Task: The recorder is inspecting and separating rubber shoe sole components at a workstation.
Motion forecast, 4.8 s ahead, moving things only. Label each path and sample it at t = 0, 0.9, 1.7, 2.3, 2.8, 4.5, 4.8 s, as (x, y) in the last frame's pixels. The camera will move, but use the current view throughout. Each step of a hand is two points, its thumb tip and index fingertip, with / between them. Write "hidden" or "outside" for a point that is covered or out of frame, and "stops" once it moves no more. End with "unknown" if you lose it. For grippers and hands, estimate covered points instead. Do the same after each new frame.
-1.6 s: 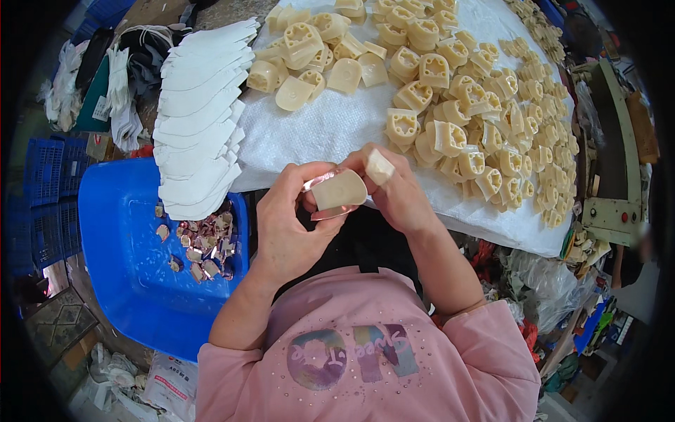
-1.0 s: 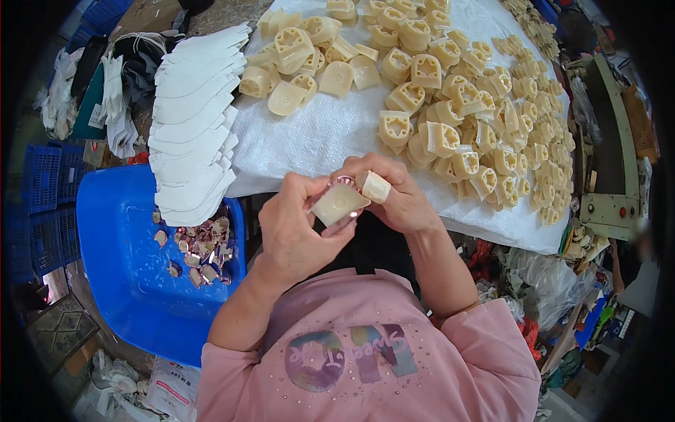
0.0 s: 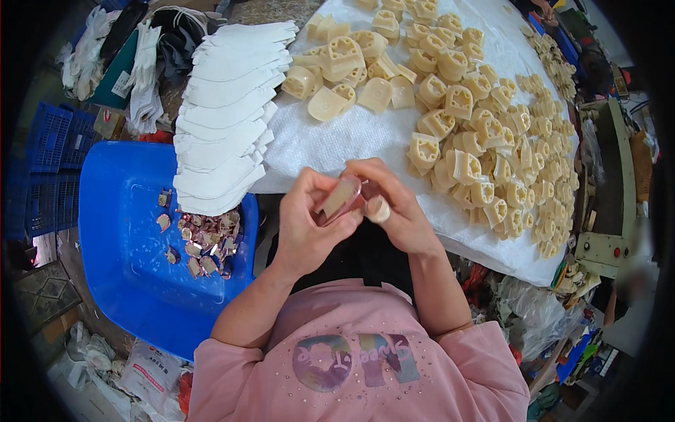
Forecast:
heel block covered in metallic pink: (341, 199) (220, 232) hidden hidden hidden hidden hidden
beige shoe heel block: (327, 104) (327, 104) (327, 104) (327, 104) (326, 104) (364, 204) (349, 192)
white-backed metallic pink strip: hidden hidden hidden (271, 48) (273, 166) (327, 193) (327, 191)
left hand: (357, 209)/(336, 187) (225, 239)/(216, 228) (244, 133)/(237, 108) (260, 136)/(244, 104) (270, 171)/(296, 154) (326, 208)/(344, 181) (316, 200)/(324, 187)
right hand: (365, 205)/(346, 180) (302, 134)/(285, 107) (265, 63)/(250, 56) (298, 76)/(309, 60) (342, 120)/(344, 100) (369, 197)/(377, 192) (371, 213)/(367, 205)

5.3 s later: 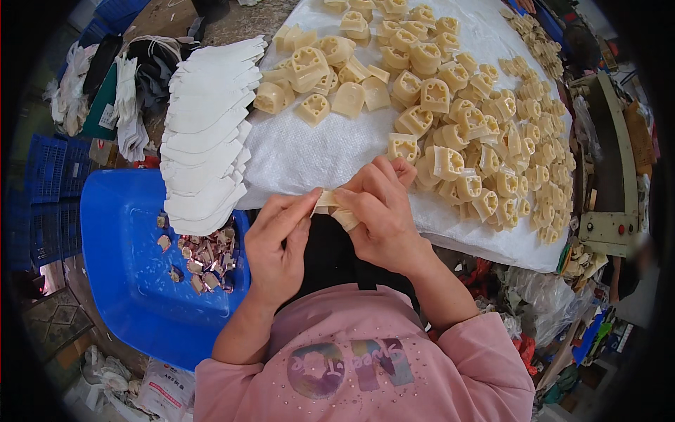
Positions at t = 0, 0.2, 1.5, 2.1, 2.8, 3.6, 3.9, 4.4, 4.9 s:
beige shoe heel block: (328, 202) (337, 215) (349, 221) (350, 226) (343, 218) (348, 209) (356, 205) (347, 227) (338, 220)
white-backed metallic pink strip: (314, 205) (327, 218) (357, 212) (359, 224) (320, 207) (360, 216) (340, 214) (342, 209) (324, 207)
left hand: (310, 217)/(317, 200) (320, 218)/(323, 209) (334, 235)/(336, 234) (336, 234)/(324, 234) (334, 212)/(325, 204) (344, 220)/(338, 217) (343, 239)/(344, 195) (325, 230)/(342, 179) (325, 215)/(326, 177)
right hand: (349, 212)/(340, 206) (348, 224)/(338, 214) (378, 217)/(356, 205) (365, 211)/(352, 202) (349, 208)/(342, 195) (376, 208)/(361, 181) (355, 224)/(356, 177) (348, 205)/(341, 197) (349, 222)/(321, 204)

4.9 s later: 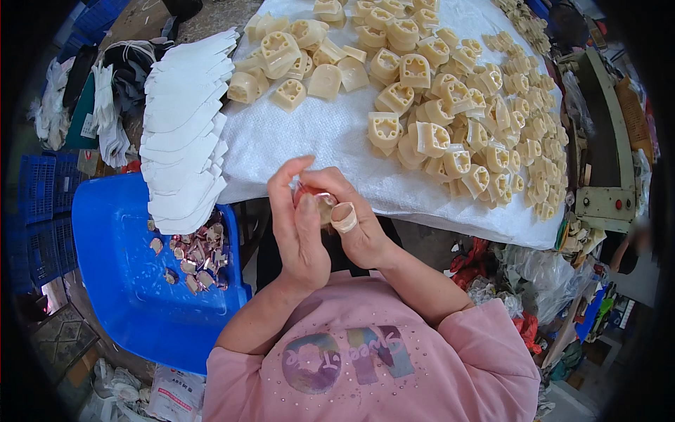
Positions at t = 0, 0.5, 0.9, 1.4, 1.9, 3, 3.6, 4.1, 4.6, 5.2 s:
beige shoe heel block: (321, 206) (319, 196) (312, 192) (328, 207) (332, 210) (312, 203) (254, 228) hidden hidden hidden
white-backed metallic pink strip: (305, 193) (312, 180) (309, 182) (319, 223) (333, 190) (315, 198) (251, 225) hidden hidden hidden
left hand: (305, 201)/(305, 161) (293, 197)/(304, 146) (335, 243)/(284, 140) (323, 219)/(319, 180) (346, 218)/(318, 192) (313, 219)/(316, 200) (256, 239)/(247, 231) (181, 201)/(173, 191) (224, 153)/(215, 130) (218, 157)/(212, 131)
right hand: (332, 206)/(302, 191) (334, 196)/(311, 169) (317, 198)/(321, 172) (338, 175)/(335, 186) (347, 191)/(333, 193) (317, 215)/(305, 184) (273, 187)/(260, 159) (238, 97)/(218, 86) (218, 97)/(197, 86) (183, 18)/outside

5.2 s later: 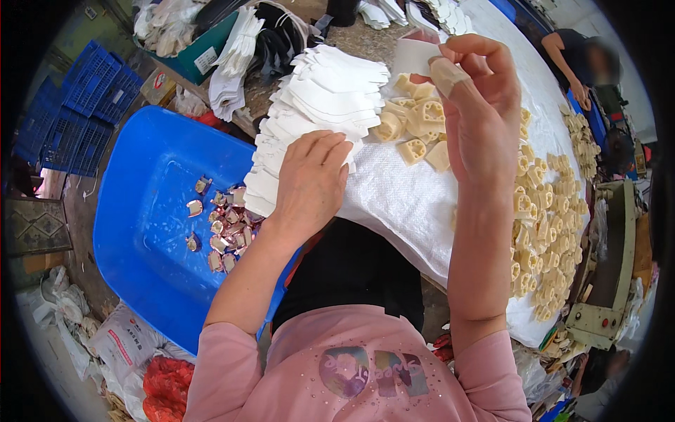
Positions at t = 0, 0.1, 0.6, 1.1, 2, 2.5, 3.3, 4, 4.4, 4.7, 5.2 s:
beige shoe heel block: (411, 151) (411, 151) (415, 150) (413, 160) (401, 206) (407, 207) (419, 250) (412, 242) (402, 233) (405, 232) (409, 252)
white-backed metallic pink strip: (416, 57) (422, 85) (361, 200) (361, 206) (354, 202) (354, 203) (391, 223) (390, 229) (391, 230) (397, 237) (407, 245)
left hand: (340, 170)/(350, 146) (350, 174)/(355, 142) (357, 198)/(366, 182) (363, 209)/(372, 192) (344, 198)/(364, 182) (342, 197)/(361, 184) (401, 231)/(420, 223) (395, 235)/(413, 219) (385, 234)/(387, 230) (396, 241)/(404, 227) (408, 250)/(405, 240)
right hand: (435, 66)/(448, 52) (460, 91)/(474, 72) (423, 164)/(428, 160) (427, 173)/(429, 160) (411, 222)/(404, 193) (416, 218)/(413, 195) (417, 252)/(441, 243) (418, 243)/(432, 235) (419, 256)/(419, 249) (414, 254)/(414, 248) (411, 260)/(416, 253)

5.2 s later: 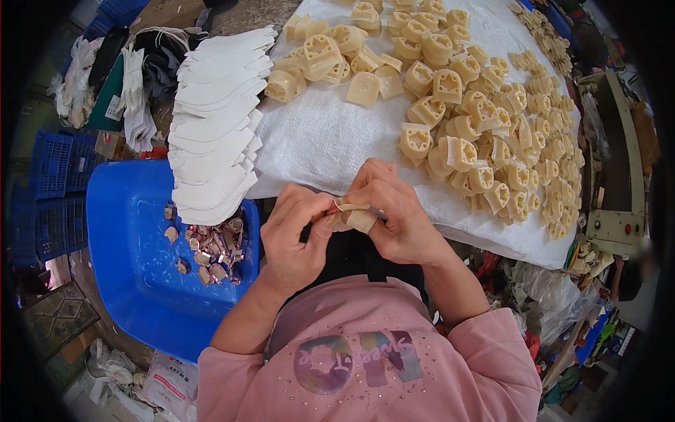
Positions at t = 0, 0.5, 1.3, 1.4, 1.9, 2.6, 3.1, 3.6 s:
beige shoe heel block: (347, 212) (333, 209) (351, 215) (350, 213) (360, 227) (357, 212) (364, 213) (369, 195)
white-backed metallic pink strip: (339, 206) (323, 226) (362, 208) (361, 209) (372, 233) (337, 201) (347, 205) (351, 206)
left hand: (338, 212)/(333, 200) (327, 212)/(323, 211) (337, 231)/(340, 222) (343, 230)/(346, 222) (347, 231)/(335, 234) (350, 206)/(341, 199) (354, 205)/(345, 201) (314, 218)/(328, 163)
right hand: (355, 220)/(350, 212) (342, 222)/(336, 205) (381, 213)/(358, 203) (378, 216)/(354, 204) (363, 217)/(352, 201) (367, 197)/(358, 188) (357, 203)/(366, 197) (368, 214)/(373, 164)

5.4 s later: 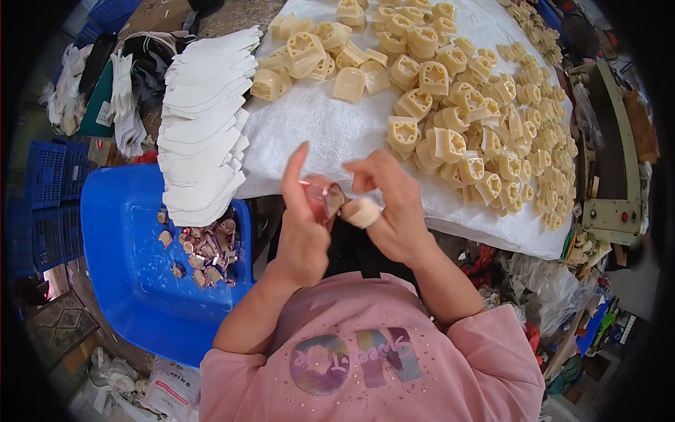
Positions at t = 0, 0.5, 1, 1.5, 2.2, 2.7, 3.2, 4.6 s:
beige shoe heel block: (325, 199) (340, 200) (342, 204) (339, 200) (322, 202) (263, 213) hidden hidden
white-backed metallic pink strip: (315, 193) (332, 216) (348, 184) (344, 178) (324, 197) (261, 208) hidden hidden
left hand: (314, 216)/(305, 147) (341, 214)/(330, 174) (358, 216)/(334, 190) (355, 203)/(323, 187) (335, 217)/(330, 200) (262, 227)/(257, 219) (202, 216)/(193, 201) (193, 186)/(191, 173)
right hand: (340, 199)/(342, 165) (359, 168)/(348, 177) (361, 180)/(347, 184) (363, 178)/(335, 180) (341, 204)/(319, 182) (277, 197)/(269, 168) (258, 108)/(236, 97) (236, 151)/(220, 144)

